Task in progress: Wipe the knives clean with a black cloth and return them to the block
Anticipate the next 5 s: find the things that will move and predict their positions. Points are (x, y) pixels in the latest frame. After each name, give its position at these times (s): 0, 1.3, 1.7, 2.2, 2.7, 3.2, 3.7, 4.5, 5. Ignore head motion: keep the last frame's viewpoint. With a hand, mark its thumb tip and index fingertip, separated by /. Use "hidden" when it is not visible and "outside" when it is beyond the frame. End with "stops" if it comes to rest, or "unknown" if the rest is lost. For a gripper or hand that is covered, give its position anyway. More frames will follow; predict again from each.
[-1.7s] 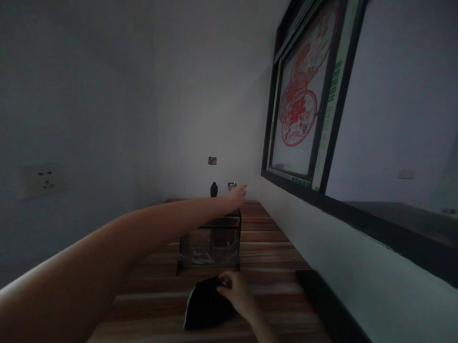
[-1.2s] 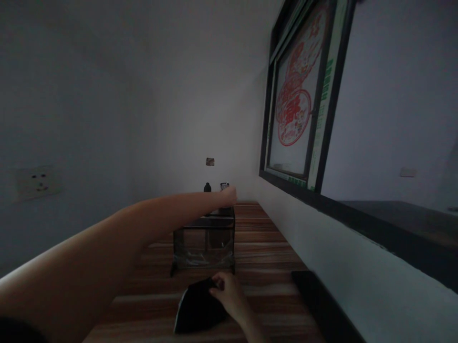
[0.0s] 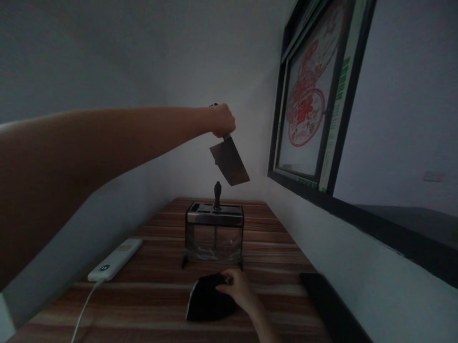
steel cleaver with light handle: (228, 154) (196, 279) (202, 277) (203, 280) (204, 280) (203, 282) (204, 282) (200, 286) (198, 288)
black cloth: (210, 298) hidden (256, 266) (196, 291) (194, 294) (195, 296) (200, 284) (217, 233) (214, 242)
left hand: (220, 135)/(222, 134) (174, 309)/(178, 316) (186, 304)/(183, 312) (184, 308)/(180, 317) (183, 316)/(179, 318) (186, 317)/(177, 322) (185, 312)/(179, 320) (185, 314)/(176, 325) (184, 311)/(175, 325)

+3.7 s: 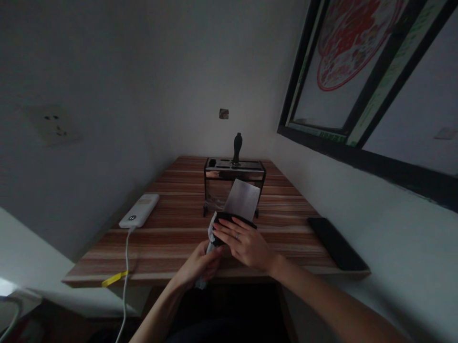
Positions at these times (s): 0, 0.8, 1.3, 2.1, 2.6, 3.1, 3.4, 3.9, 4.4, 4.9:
black cloth: (232, 229) (243, 186) (241, 195) (224, 237) (225, 234) (231, 217) (237, 204) (242, 187) (238, 205) (224, 237)
right hand: (230, 246)/(213, 233) (244, 197)/(231, 185) (239, 210)/(225, 198) (221, 255)/(204, 241) (221, 251)/(208, 233) (229, 232)/(216, 216) (235, 218)/(225, 202) (242, 197)/(231, 185) (235, 219)/(223, 207) (219, 253)/(205, 240)

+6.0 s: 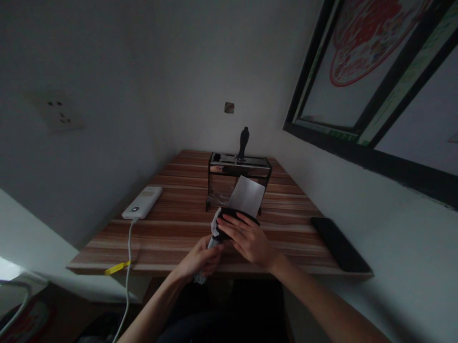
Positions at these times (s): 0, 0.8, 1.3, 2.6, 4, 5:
black cloth: (234, 224) (247, 182) (243, 196) (229, 233) (245, 187) (227, 233)
right hand: (232, 240)/(217, 227) (247, 195)/(236, 182) (238, 211)/(227, 199) (225, 249)/(212, 235) (242, 198)/(231, 188) (220, 251)/(209, 233)

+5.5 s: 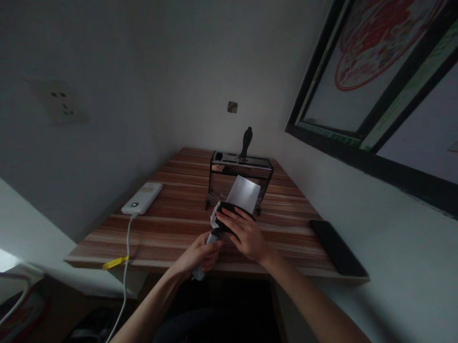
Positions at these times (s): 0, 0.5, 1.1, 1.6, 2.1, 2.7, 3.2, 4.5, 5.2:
black cloth: (232, 218) (244, 188) (247, 185) (231, 225) (229, 235) (236, 217) (247, 197) (227, 233) (227, 234)
right hand: (228, 232)/(216, 216) (240, 199)/(233, 185) (242, 199)/(233, 187) (223, 240)/(211, 226) (222, 253)/(209, 236) (233, 232)/(219, 219) (240, 211)/(230, 197) (220, 246)/(209, 232) (221, 250)/(208, 236)

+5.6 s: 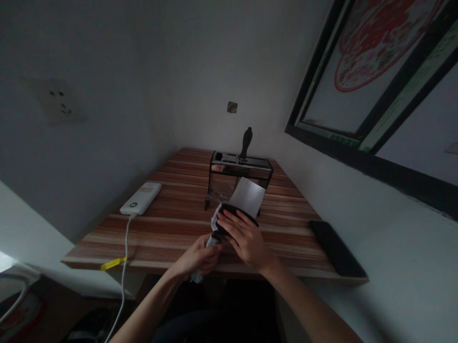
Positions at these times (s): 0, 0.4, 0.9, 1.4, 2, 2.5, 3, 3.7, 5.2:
black cloth: (233, 220) (245, 193) (248, 184) (240, 205) (224, 234) (230, 222) (243, 192) (246, 186) (234, 222)
right hand: (228, 235)/(216, 222) (238, 207)/(229, 195) (245, 194)/(236, 182) (233, 219)/(223, 205) (216, 250)/(204, 236) (224, 235)/(213, 222) (238, 205)/(229, 193) (242, 197)/(233, 186) (228, 239)/(215, 223)

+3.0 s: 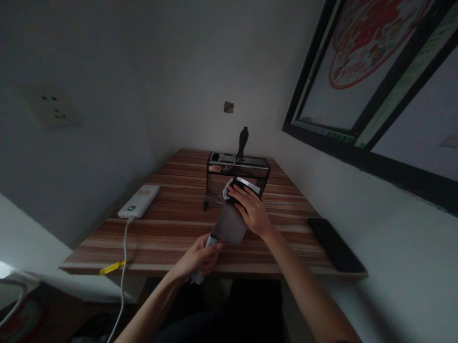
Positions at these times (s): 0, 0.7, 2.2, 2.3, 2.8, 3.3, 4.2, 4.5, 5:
steel cleaver with light handle: (229, 227) (229, 226) (233, 222) (232, 224) (231, 227) (236, 224) (259, 220) (267, 219) (267, 209)
black cloth: (241, 191) (244, 185) (233, 222) (234, 220) (246, 191) (262, 174) (257, 235) (259, 239) (264, 229)
right hand: (236, 205)/(227, 193) (239, 197)/(231, 186) (227, 239)/(213, 224) (229, 235)/(215, 221) (241, 206)/(230, 191) (270, 171)/(263, 161) (272, 228)/(268, 225) (270, 222)/(266, 219) (273, 211)/(268, 211)

